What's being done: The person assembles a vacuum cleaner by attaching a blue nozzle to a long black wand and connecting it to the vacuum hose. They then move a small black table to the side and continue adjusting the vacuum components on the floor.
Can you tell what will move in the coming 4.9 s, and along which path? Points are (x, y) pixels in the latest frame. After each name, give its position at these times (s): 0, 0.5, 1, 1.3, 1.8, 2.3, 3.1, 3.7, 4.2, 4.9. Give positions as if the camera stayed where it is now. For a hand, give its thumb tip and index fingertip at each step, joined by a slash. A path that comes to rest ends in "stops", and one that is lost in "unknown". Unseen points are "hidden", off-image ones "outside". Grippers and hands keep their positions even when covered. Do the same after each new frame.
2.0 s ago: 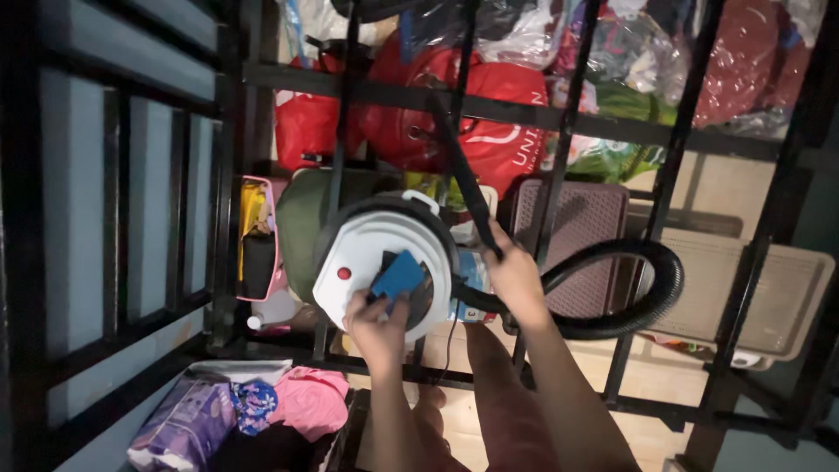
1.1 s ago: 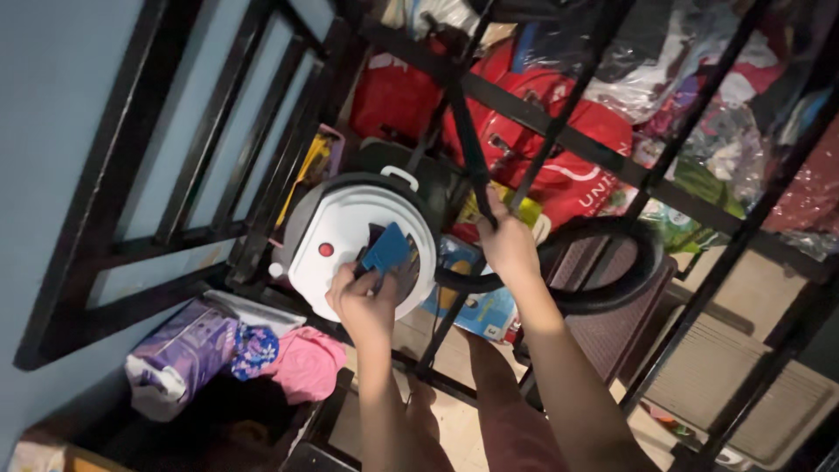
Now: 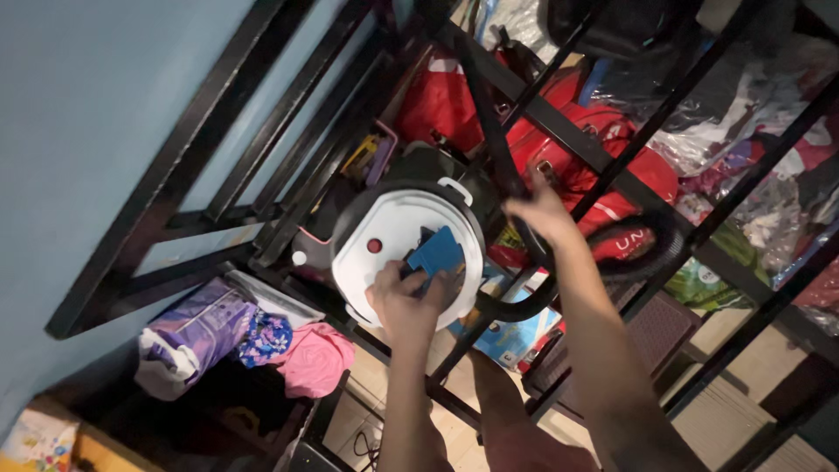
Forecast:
white canister vacuum cleaner: (408, 252) (433, 203) (433, 209) (431, 204) (432, 199) (430, 201) (443, 210) stops
black vacuum wand with hose: (505, 164) (548, 242) (498, 267) (573, 228) (656, 42) (527, 93) (462, 77) (510, 90) (488, 69) (499, 68)
flat blue plastic piece: (437, 253) (464, 203) (462, 213) (459, 205) (461, 204) (461, 212) (474, 227) stops
left hand: (443, 276)/(427, 277) (466, 232)/(452, 227) (462, 241)/(451, 234) (461, 231)/(446, 229) (464, 229)/(449, 227) (462, 238)/(449, 237) (476, 252)/(465, 249) (476, 249)/(463, 248) (480, 254)/(467, 254) (482, 252)/(471, 251)
right hand: (511, 208)/(524, 172) (548, 269)/(553, 237) (516, 332)/(524, 301) (584, 304)/(604, 260) (638, 53)/(662, 14) (532, 176)/(557, 150) (483, 128)/(493, 114) (506, 140)/(495, 147) (494, 102)/(502, 87) (512, 85)/(526, 70)

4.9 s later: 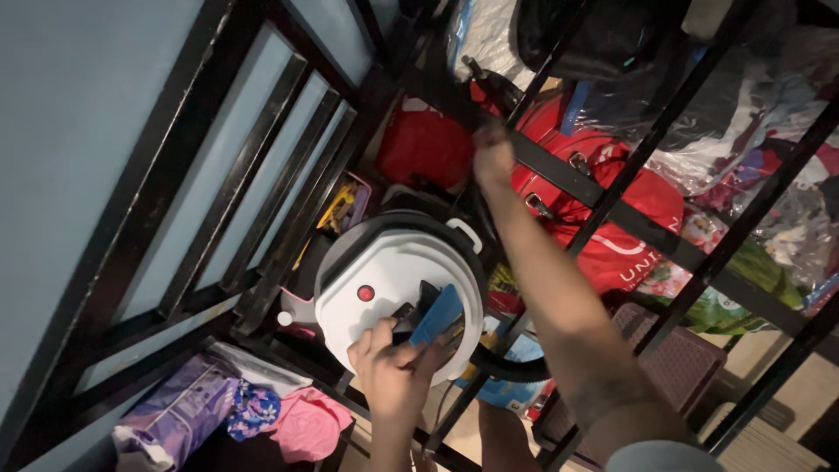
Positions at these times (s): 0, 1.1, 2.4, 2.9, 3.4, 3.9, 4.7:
white canister vacuum cleaner: (399, 299) (398, 299) (399, 297) (395, 288) (399, 295) (403, 303) (434, 320)
black vacuum wand with hose: (465, 111) (616, 36) (551, 97) (597, 55) (610, 145) (499, 272) (526, 267)
flat blue plastic piece: (437, 316) (432, 310) (439, 316) (431, 301) (438, 309) (443, 309) (484, 335)
left hand: (443, 344)/(430, 342) (439, 344)/(424, 344) (446, 346)/(432, 345) (432, 329)/(419, 328) (440, 338)/(422, 341) (444, 341)/(430, 337) (473, 358)/(468, 351)
right hand: (480, 128)/(495, 110) (617, 59)/(663, 12) (546, 158)/(564, 131) (583, 91)/(624, 57) (622, 190)/(617, 193) (552, 414)/(524, 359) (531, 274)/(548, 260)

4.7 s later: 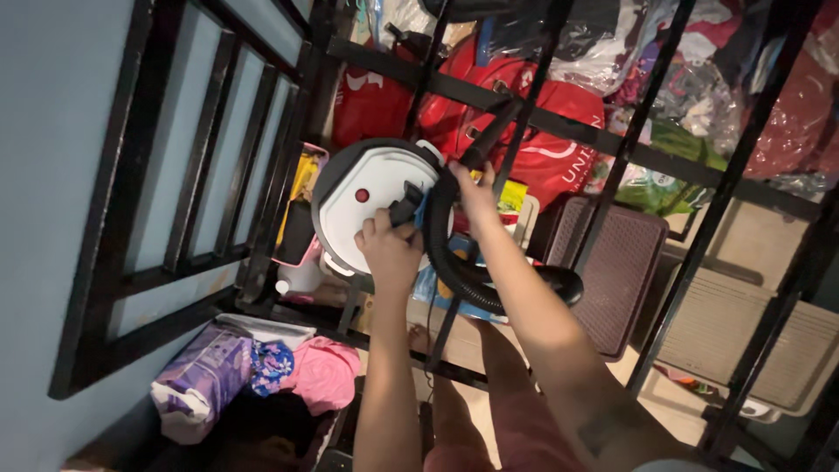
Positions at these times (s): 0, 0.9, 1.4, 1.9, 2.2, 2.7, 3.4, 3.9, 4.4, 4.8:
white canister vacuum cleaner: (380, 210) (380, 208) (380, 206) (379, 211) (380, 205) (382, 202) (378, 204) (376, 202) (386, 207) (399, 210)
black vacuum wand with hose: (459, 168) (483, 210) (474, 199) (516, 300) (490, 312) (507, 318) (496, 317) (572, 337) (561, 343) (546, 325)
flat blue plastic piece: (423, 212) (429, 207) (424, 211) (411, 205) (416, 197) (450, 198) (419, 219) (419, 226) (423, 253) (439, 261)
left hand: (419, 233)/(414, 229) (414, 228)/(409, 228) (414, 236)/(409, 231) (403, 221)/(402, 222) (410, 214)/(404, 216) (417, 216)/(406, 219) (413, 220)/(403, 211) (408, 219)/(397, 211) (420, 239)/(415, 237) (436, 248)/(431, 244)
right hand: (461, 169)/(477, 160) (478, 224)/(482, 211) (466, 210)/(467, 209) (552, 381)/(557, 355) (522, 386)/(533, 364) (526, 397)/(538, 376) (528, 387)/(541, 368) (576, 409)/(594, 386) (554, 342)/(561, 332) (548, 346)/(539, 345)

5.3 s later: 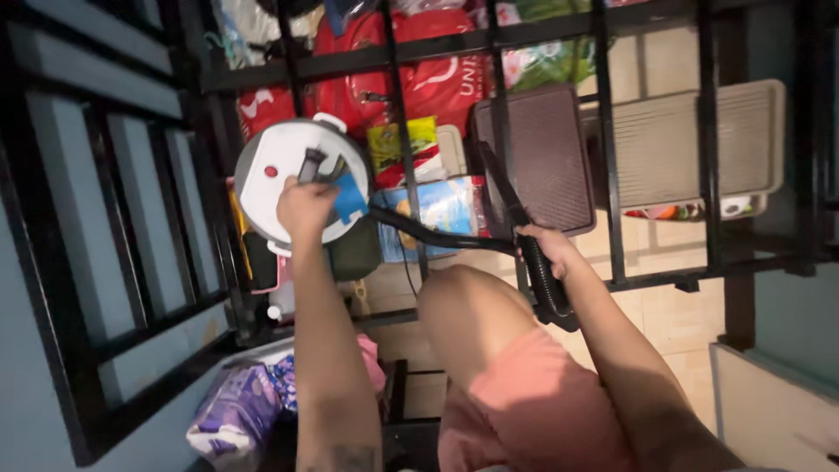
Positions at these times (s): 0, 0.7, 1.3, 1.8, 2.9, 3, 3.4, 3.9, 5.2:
white canister vacuum cleaner: (303, 185) (315, 188) (490, 192) (595, 150) (618, 131) (623, 127) stops
black vacuum wand with hose: (519, 220) (504, 221) (650, 221) (742, 183) (758, 213) (755, 215) (759, 232) (782, 206) (777, 228)
flat blue plastic piece: (349, 198) (363, 203) (506, 225) (607, 171) (635, 173) (626, 170) (586, 262) (603, 183) (618, 172)
left hand: (336, 191)/(327, 186) (355, 195)/(344, 190) (530, 215)/(515, 213) (652, 155)/(639, 153) (681, 164)/(675, 159) (686, 167)/(679, 162) (635, 261)/(616, 249) (684, 189)/(661, 180) (680, 182)/(666, 177)
right hand: (521, 229)/(521, 240) (498, 234)/(497, 218) (640, 266)/(658, 230) (747, 241)/(744, 205) (759, 249)/(752, 225) (759, 248)/(753, 226) (762, 277)/(750, 252) (773, 257)/(764, 223) (776, 248)/(767, 241)

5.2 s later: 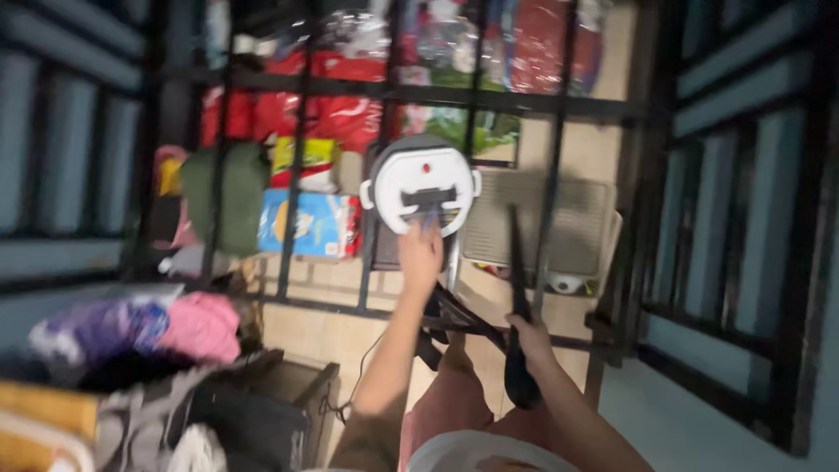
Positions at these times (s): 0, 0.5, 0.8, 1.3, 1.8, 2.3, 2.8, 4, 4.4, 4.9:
white canister vacuum cleaner: (421, 187) (421, 187) (421, 187) (421, 187) (421, 187) (421, 187) (421, 187) (412, 222) (365, 258) (257, 322)
black vacuum wand with hose: (519, 299) (528, 308) (450, 422) outside outside outside (342, 406) (253, 362) (117, 442) (8, 452)
flat blue plastic piece: (425, 220) (495, 392) (508, 379) (448, 435) (334, 438) (281, 461) (281, 461) (281, 461) (281, 461) hidden
left hand: (436, 235)/(433, 229) (486, 398)/(486, 393) (507, 411)/(506, 404) outside outside outside/(383, 469) (377, 399)/(383, 394) (306, 362)/(314, 363) outside outside
right hand: (510, 314)/(513, 309) (554, 383)/(551, 353) (528, 451)/(508, 424) (436, 470)/(436, 465) (364, 463)/(368, 454) outside/(403, 469) (402, 391)/(410, 388) (396, 235)/(407, 237) (347, 253)/(362, 262) (239, 324)/(249, 327)

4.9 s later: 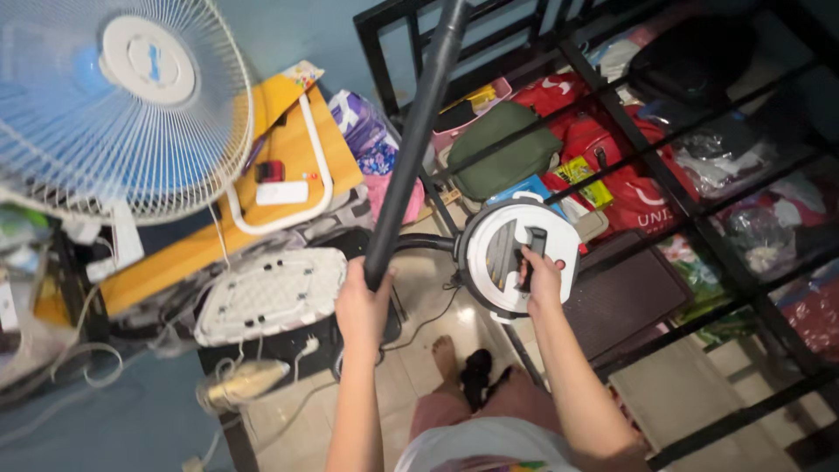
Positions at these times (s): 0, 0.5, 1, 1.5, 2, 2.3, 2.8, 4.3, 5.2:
white canister vacuum cleaner: (518, 257) (501, 224) (503, 161) (480, 72) (477, 66) (478, 60) (478, 60) (481, 48) (495, 34)
black vacuum wand with hose: (406, 170) (423, 172) (456, 135) (457, 84) (460, 86) (474, 94) (518, 132) (528, 108) (525, 84)
left hand: (392, 273)/(370, 263) (404, 248)/(383, 238) (434, 177)/(421, 154) (460, 125)/(448, 109) (463, 126)/(451, 109) (472, 131)/(461, 114) (489, 112)/(483, 99) (477, 63)/(459, 35) (514, 53)/(506, 40)
right hand: (526, 249)/(527, 258) (500, 222)/(502, 226) (494, 162)/(496, 158) (462, 63)/(467, 56) (463, 38)/(464, 47) (489, 83)/(495, 76) (511, 148)/(512, 151) (526, 112)/(519, 118) (521, 76)/(521, 75)

